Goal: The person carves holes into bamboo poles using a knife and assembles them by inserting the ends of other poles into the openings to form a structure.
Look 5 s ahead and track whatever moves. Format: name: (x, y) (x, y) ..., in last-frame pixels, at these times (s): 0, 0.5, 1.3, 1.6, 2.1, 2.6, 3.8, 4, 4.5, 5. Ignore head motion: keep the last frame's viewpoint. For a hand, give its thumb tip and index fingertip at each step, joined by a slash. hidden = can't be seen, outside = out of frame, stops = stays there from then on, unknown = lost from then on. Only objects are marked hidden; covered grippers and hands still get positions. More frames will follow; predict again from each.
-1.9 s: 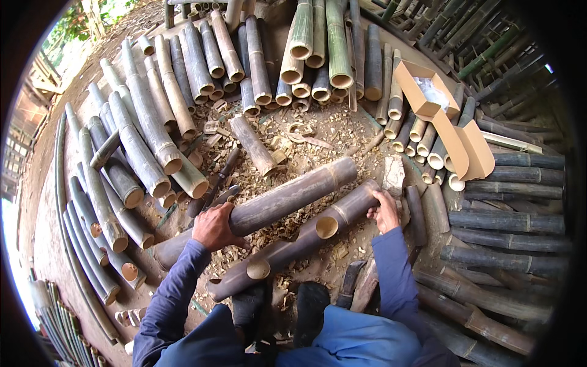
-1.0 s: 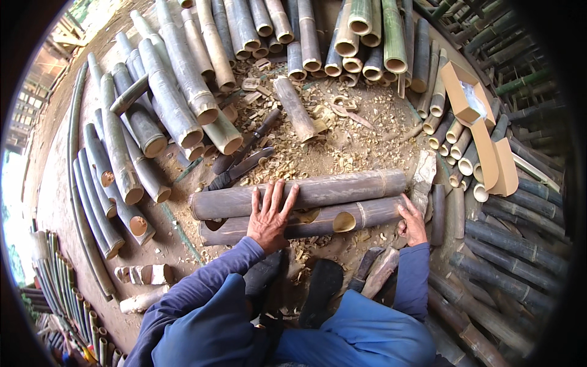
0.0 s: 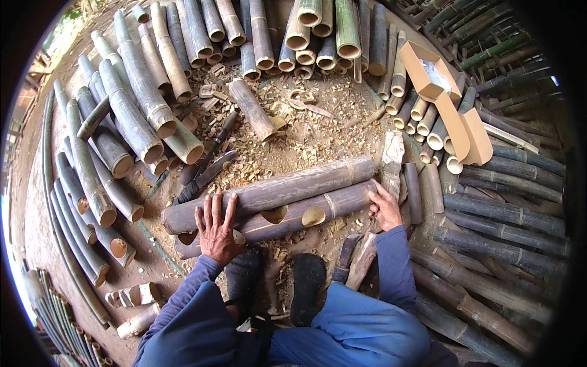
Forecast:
plain thick bamboo pole: (271, 194) (270, 193) (261, 195) stops
dark bamboo pole with carved holes: (280, 221) (276, 221) (270, 223) (269, 224) (269, 225) (271, 225) (267, 222) (263, 223) (280, 220) (285, 221)
carving knife with wrapped handle: (345, 259) (345, 256) (312, 242) (282, 237) (281, 237) (287, 240) (300, 226) (245, 250) (205, 256) (204, 259)
left hand: (241, 246)/(233, 195) (243, 243)/(231, 194) (242, 242)/(232, 191) (241, 241)/(233, 192) (243, 240)/(235, 194) (241, 240)/(234, 193) (236, 236)/(230, 193) (250, 232)/(238, 191) (251, 215)/(246, 188) (248, 215)/(249, 190)
right hand: (370, 192)/(372, 180) (337, 262)/(353, 249) (311, 242)/(305, 240) (284, 246)/(281, 234) (282, 246)/(282, 238) (287, 245)/(290, 243) (298, 228)/(297, 226) (246, 238)/(237, 231) (198, 246)/(204, 243) (196, 246)/(207, 248)

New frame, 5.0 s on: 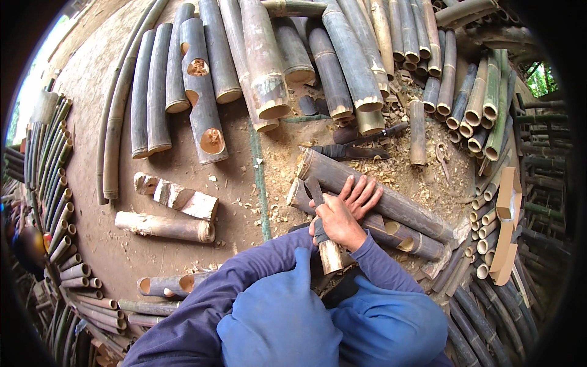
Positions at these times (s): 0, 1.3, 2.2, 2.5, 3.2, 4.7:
plain thick bamboo pole: (380, 198) (368, 191) (379, 197) (380, 198) (381, 198) (404, 50)
dark bamboo pole with carved holes: (371, 228) (361, 220) (382, 227) (379, 227) (421, 212) (421, 212)
carving knife with wrapped handle: (321, 220) (457, 199) (408, 258) (386, 239) (406, 284) (391, 281)
left hand: (357, 204)/(375, 187) (357, 210)/(378, 185) (314, 222)/(352, 166) (315, 212)/(344, 163) (343, 195)/(337, 161) (365, 221)/(390, 182)
right hand: (317, 203)/(317, 209) (469, 182)/(462, 169) (398, 253)/(393, 245) (377, 228)/(376, 221) (402, 279)/(411, 279) (383, 279)/(401, 283)

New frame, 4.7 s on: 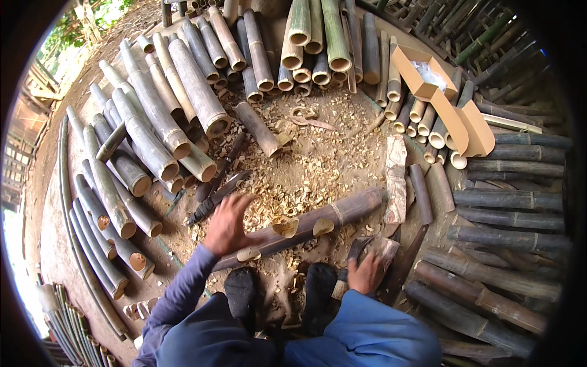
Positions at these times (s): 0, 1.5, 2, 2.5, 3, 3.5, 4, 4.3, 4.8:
H-shaped bamboo frame: (112, 142) (112, 142) (117, 114) outside (330, 96) (321, 120) (309, 141) (307, 134) (300, 129)
left hand: (261, 241)/(252, 195) (99, 197)/(105, 206) (132, 211)/(137, 204) unknown
right hand: (354, 261)/(376, 249) (348, 208)/(366, 181) (385, 213)/(381, 193) (385, 135)/(397, 77) (360, 174)/(367, 142) (348, 172)/(353, 142) (383, 207)/(406, 182) (381, 287)/(402, 272) (373, 292)/(393, 278)

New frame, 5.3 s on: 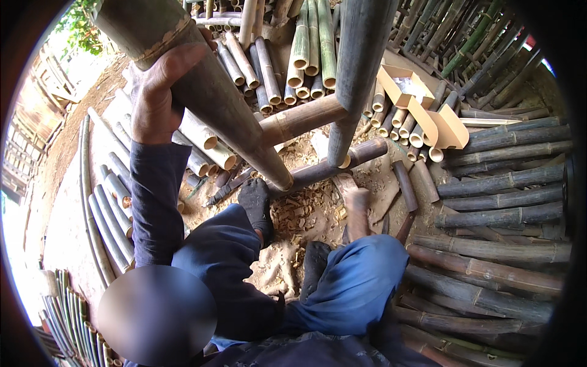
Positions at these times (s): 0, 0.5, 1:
wooden club mallet: (358, 214) (322, 179) (315, 178)
left hand: (186, 54)/(193, 29) (182, 54)/(209, 44) (192, 50)/(202, 39)
right hand: (344, 247)/(358, 230) (323, 200)/(338, 179) (319, 194)/(332, 176)

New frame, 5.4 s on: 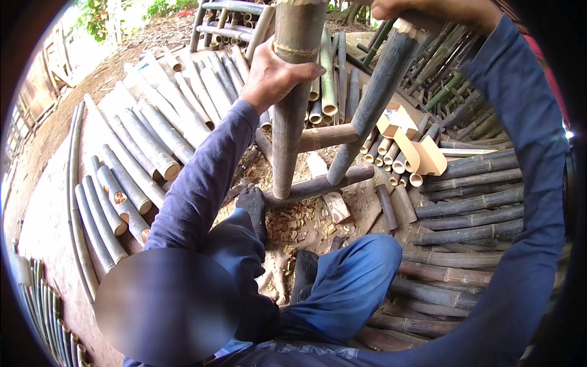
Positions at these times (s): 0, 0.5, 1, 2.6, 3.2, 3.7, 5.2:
dark bamboo pole with carved holes: (318, 185) (318, 185) (318, 185) (318, 185) (315, 192) (336, 218) (315, 190)
H-shaped bamboo frame: (327, 137) (334, 138) (327, 134) (338, 154) (351, 148) (403, 152) (328, 131)
wooden club mallet: (424, 18) (430, 22) (414, 23) (488, 32) (472, 149) (465, 207) (490, 214)
left hand: (322, 71)/(311, 49) (327, 74)/(313, 53) (320, 67)/(310, 48) (332, 113)/(340, 83) (334, 160)/(325, 126) (445, 131)/(430, 110) (298, 105)/(290, 92)
right hand: (390, 13)/outside (443, 50)/(426, 4) outside unknown

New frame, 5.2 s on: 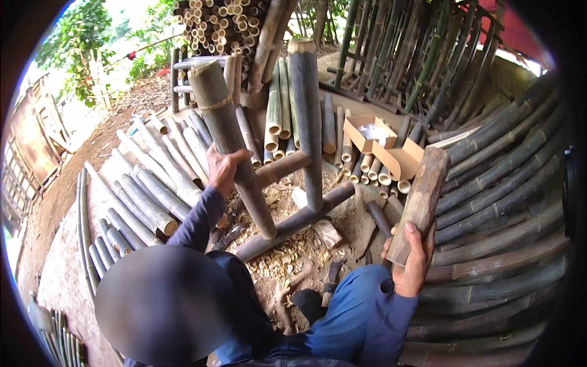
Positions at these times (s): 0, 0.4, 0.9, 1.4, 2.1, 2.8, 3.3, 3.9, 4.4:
H-shaped bamboo frame: (281, 169) (271, 178) stops
wooden club mallet: (419, 206) (379, 235) (351, 233) (356, 231) (364, 230) (355, 216) stops
gray bamboo pole with carved holes: (120, 244) (120, 244) (120, 244) (120, 244) (120, 244) (120, 244) (120, 244) (120, 244) (134, 261)
left hand: (248, 153)/(240, 143) (235, 168)/(232, 155) (233, 199)/(221, 185) (191, 232)/(188, 225) (247, 266)/(247, 259) (239, 263)/(240, 259) (235, 261)/(234, 258) (154, 276)/(157, 286) (166, 278)/(157, 292)
right hand: (411, 224)/(424, 207) (375, 254)/(389, 240) (355, 255)/(374, 246) (353, 258)/(369, 251) (347, 256)/(363, 254) (347, 236)/(352, 236) (322, 233)/(321, 227) (341, 228)/(341, 224) (344, 227)/(344, 223)

